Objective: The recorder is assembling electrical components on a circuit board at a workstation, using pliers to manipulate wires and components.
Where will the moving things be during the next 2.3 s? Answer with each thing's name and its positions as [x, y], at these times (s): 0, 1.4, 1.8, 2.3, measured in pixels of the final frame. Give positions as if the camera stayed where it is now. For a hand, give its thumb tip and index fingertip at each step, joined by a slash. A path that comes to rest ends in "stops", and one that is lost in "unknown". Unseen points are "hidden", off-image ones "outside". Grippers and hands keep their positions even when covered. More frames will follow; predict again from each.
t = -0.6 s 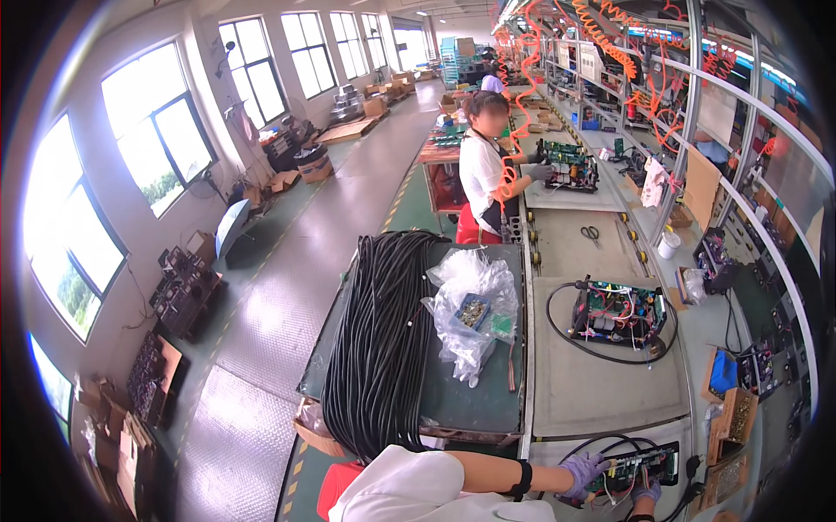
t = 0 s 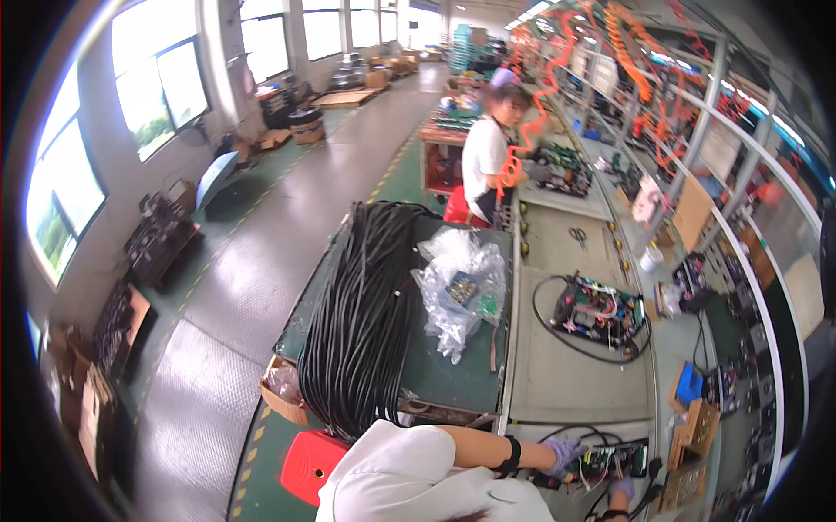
green circuit board assembly with black power cord: [604, 465] [587, 474] [603, 469] [602, 467]
left hand: [565, 479]/[585, 444] [563, 465]/[564, 453] [574, 460]/[573, 454] [558, 436]/[559, 425]
right hand: [611, 469]/[621, 470] [629, 497]/[635, 487] [626, 519]/[654, 509] outside

